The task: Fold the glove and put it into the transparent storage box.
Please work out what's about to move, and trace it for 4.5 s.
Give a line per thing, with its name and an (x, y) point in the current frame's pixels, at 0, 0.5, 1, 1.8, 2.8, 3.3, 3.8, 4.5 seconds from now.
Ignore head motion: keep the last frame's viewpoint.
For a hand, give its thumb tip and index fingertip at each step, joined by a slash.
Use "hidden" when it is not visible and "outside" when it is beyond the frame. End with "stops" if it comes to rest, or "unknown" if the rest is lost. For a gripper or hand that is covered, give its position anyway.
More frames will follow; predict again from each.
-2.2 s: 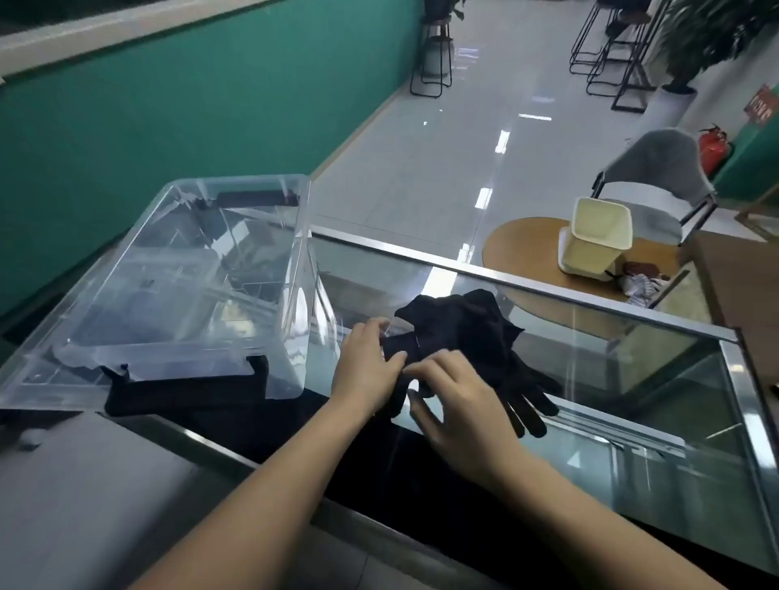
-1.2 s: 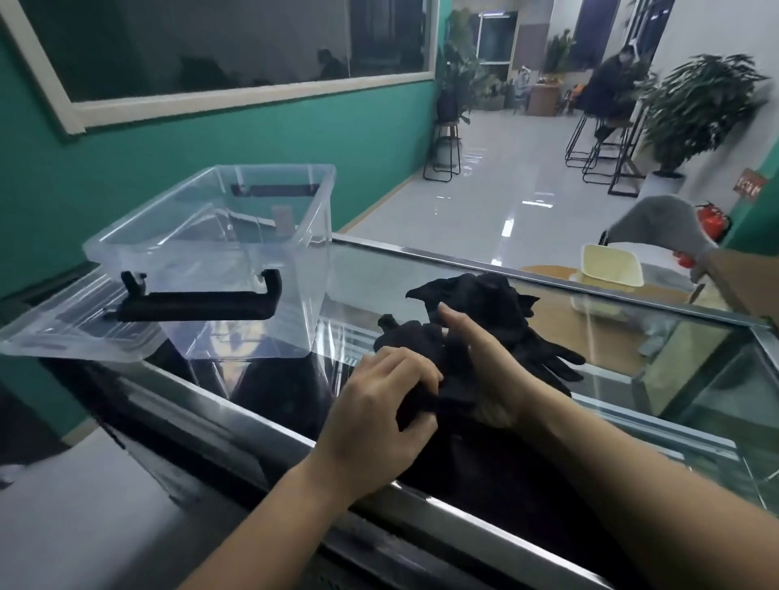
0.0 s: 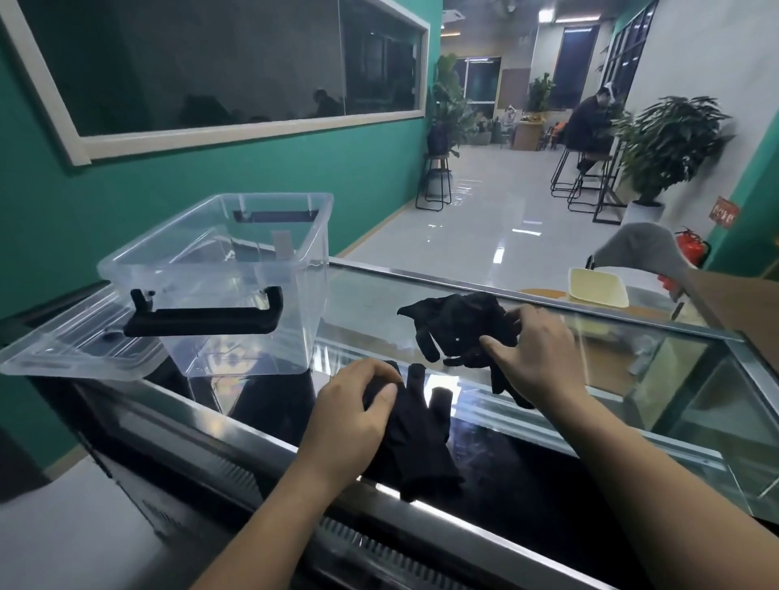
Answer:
black fabric glove: (411, 435) (416, 463) stops
black fabric glove: (489, 331) (485, 312) (399, 380) (407, 369) (420, 330) (424, 326) (438, 364) (430, 389)
left hand: (389, 387)/(400, 385) (390, 379)/(394, 376) (379, 360)/(381, 348) (394, 325)/(389, 317) (374, 272)/(366, 247) (395, 306)/(418, 284) (426, 398)/(430, 389) (430, 456)/(438, 452)
right hand: (483, 338)/(507, 329) (513, 298)/(514, 301) (415, 356)/(415, 350) (412, 360)/(420, 335) (449, 340)/(450, 358) (443, 317)/(390, 358) (461, 307)/(394, 345) (436, 324)/(391, 370)

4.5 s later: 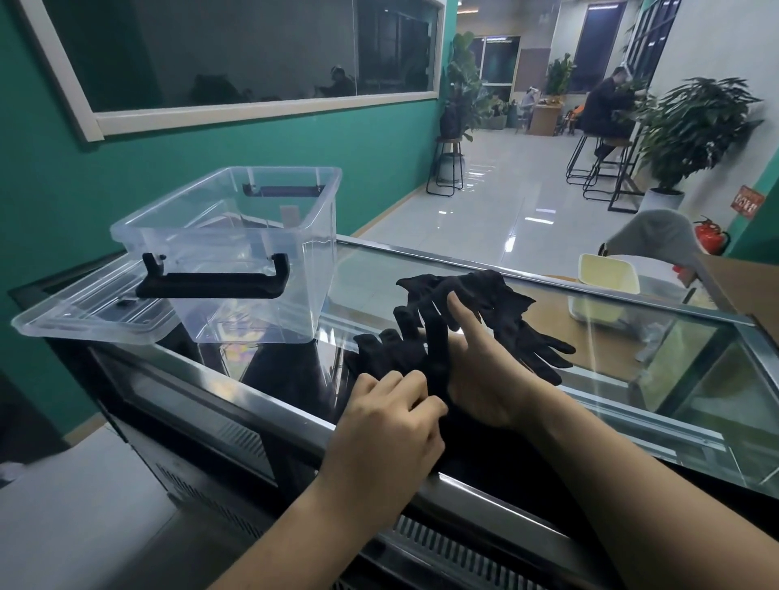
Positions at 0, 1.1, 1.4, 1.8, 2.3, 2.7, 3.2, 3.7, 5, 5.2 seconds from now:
black fabric glove: (387, 358) (387, 358) (387, 358) (387, 358) (387, 358) (420, 401) (412, 401) (405, 395) (410, 405) (408, 409)
black fabric glove: (432, 359) (407, 385) (408, 388) (415, 384) (418, 389) (417, 376) (408, 379) (405, 377) (408, 387) (406, 390)
left hand: (430, 421)/(437, 418) (355, 337)/(349, 346) (354, 342)/(356, 325) (399, 393)/(381, 388) (396, 385)/(398, 373) (447, 443)/(437, 412) (425, 459)/(420, 430) (380, 379)/(392, 386) (401, 405)/(398, 398) (411, 443)/(405, 420)
right hand: (439, 294)/(394, 341) (437, 297)/(398, 324) (440, 298)/(402, 320) (442, 299)/(407, 332) (452, 364)/(461, 327) (462, 374)/(453, 359) (456, 373)/(447, 353) (411, 457)/(400, 400) stops

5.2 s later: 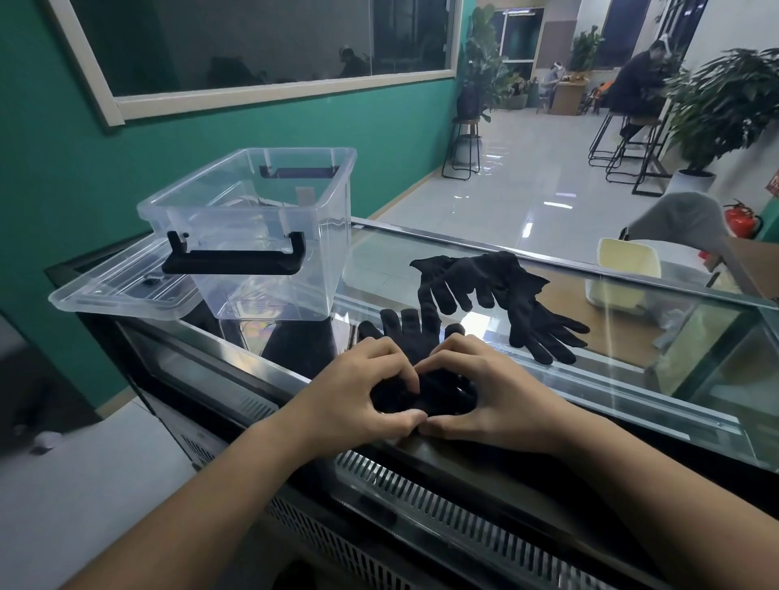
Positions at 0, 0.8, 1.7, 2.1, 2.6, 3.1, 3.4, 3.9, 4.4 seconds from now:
black fabric glove: (420, 383) (420, 360) (416, 369) (416, 366) (418, 367) (421, 366) (423, 366) (435, 371) (404, 282)
black fabric glove: (419, 365) (420, 351) (415, 362) (417, 358) (418, 360) (421, 359) (423, 360) (433, 365) (402, 278)
left hand: (422, 415)/(417, 393) (411, 358)/(405, 344) (408, 379)/(408, 365) (397, 351)/(391, 350) (396, 368)/(408, 355) (401, 355)/(399, 341) (403, 349)/(402, 342) (416, 381)/(431, 349) (368, 285)/(394, 257)
right hand: (422, 423)/(412, 376) (432, 363)/(425, 370) (439, 384)/(435, 368) (437, 360)/(439, 352) (444, 367)/(430, 361) (438, 361)/(436, 347) (439, 355)/(452, 350) (445, 352)/(452, 358) (462, 330)/(464, 359)

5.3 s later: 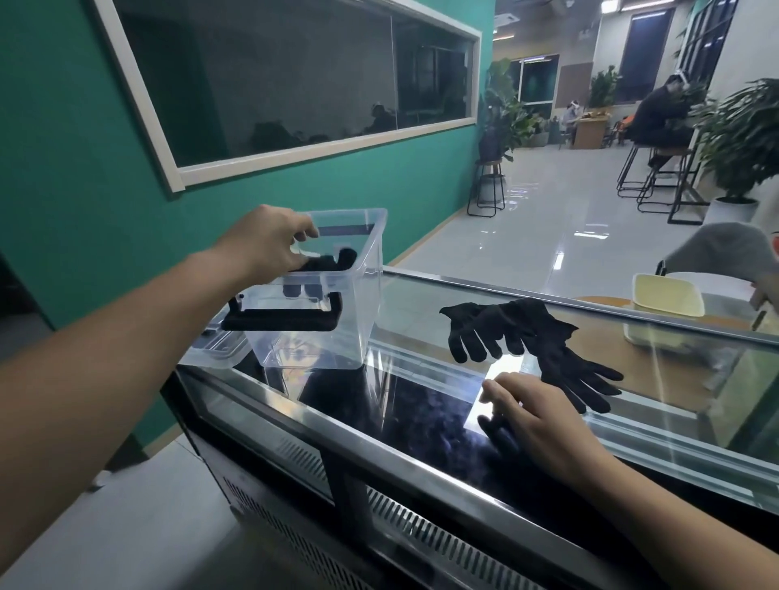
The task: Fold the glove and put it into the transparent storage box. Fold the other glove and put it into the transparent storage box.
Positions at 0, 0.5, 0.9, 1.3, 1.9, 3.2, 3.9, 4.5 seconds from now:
black fabric glove: (316, 268) (336, 334) stops
black fabric glove: (319, 264) (338, 332) stops
black fabric glove: (475, 326) (475, 326) (483, 325) (480, 336) (470, 371) (486, 415) (460, 427) (460, 421)
left hand: (303, 257)/(313, 235) (400, 267)/(409, 251) (467, 353)/(471, 338) (469, 375)/(469, 345) (454, 385)/(459, 367) (483, 418)/(474, 385) (463, 381)/(464, 380) (441, 370)/(449, 373)
right hand: (491, 383)/(494, 411) (491, 381)/(497, 410) (489, 382)/(498, 409) (491, 383)/(498, 406) (486, 396)/(479, 392) (538, 360)/(569, 367) (471, 414)/(471, 395) (470, 422)/(465, 402)

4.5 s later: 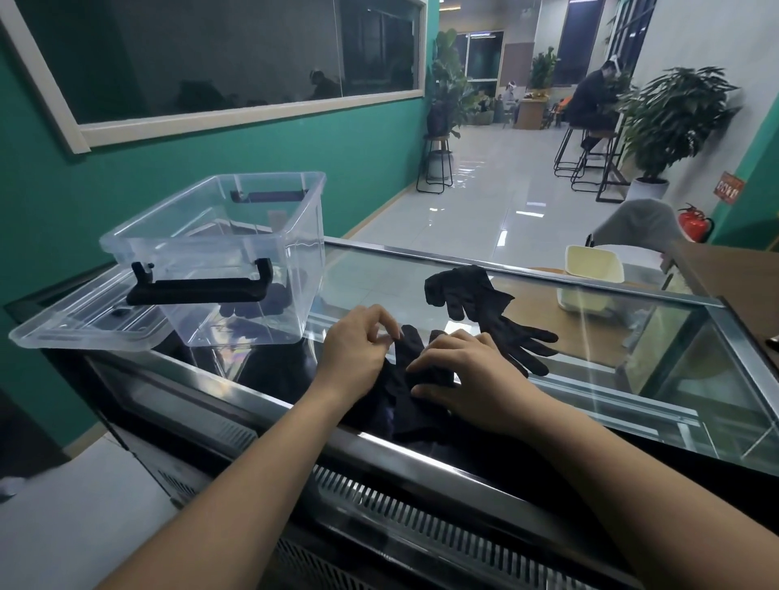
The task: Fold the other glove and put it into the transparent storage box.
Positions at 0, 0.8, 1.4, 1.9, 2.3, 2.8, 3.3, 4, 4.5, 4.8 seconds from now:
black fabric glove: (402, 387) (421, 387) (424, 388) (424, 384) (420, 421) stops
black fabric glove: (512, 337) (512, 337) (512, 337) (501, 316) (451, 307) (440, 339) (458, 302) (472, 333) (435, 349) (418, 359)
left hand: (383, 339)/(392, 341) (414, 346)/(415, 340) (421, 352)/(420, 348) (392, 329)/(402, 334) (402, 327)/(395, 308) (415, 337)/(408, 319) (415, 280)/(403, 277) (420, 283)/(430, 266) (404, 368)/(415, 367) (414, 402)/(427, 399)
right hand: (412, 388)/(407, 369) (464, 345)/(464, 339) (468, 339)/(469, 334) (493, 334)/(494, 310) (476, 327)/(462, 294) (457, 332)/(449, 303) (464, 323)/(465, 308) (436, 326)/(432, 319) (462, 294)/(420, 327) (462, 297)/(420, 318)

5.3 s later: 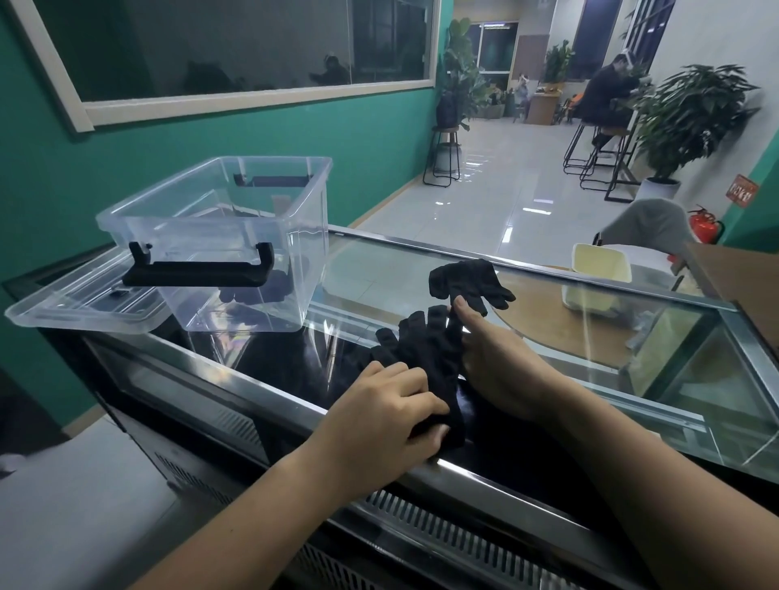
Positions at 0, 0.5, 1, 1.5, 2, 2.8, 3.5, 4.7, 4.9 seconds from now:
black fabric glove: (423, 417) (423, 417) (423, 417) (423, 417) (423, 417) (431, 406) (429, 387) (418, 391) (416, 390)
black fabric glove: (428, 359) (424, 371) (422, 373) (422, 368) (424, 364) (430, 376) (422, 361) (410, 361) (410, 361)
left hand: (449, 425)/(446, 413) (382, 347)/(374, 350) (373, 353)/(366, 350) (398, 326)/(404, 325) (392, 329)/(391, 326) (425, 354)/(414, 343) (445, 432)/(439, 425) (427, 432)/(427, 391) (426, 430)/(425, 389)
right hand: (458, 292)/(424, 318) (457, 292)/(425, 318) (454, 291)/(428, 322) (441, 324)/(427, 327) (440, 331)/(427, 325) (452, 335)/(464, 292) (475, 344)/(464, 313) (425, 363)/(420, 333) (428, 358)/(421, 330)

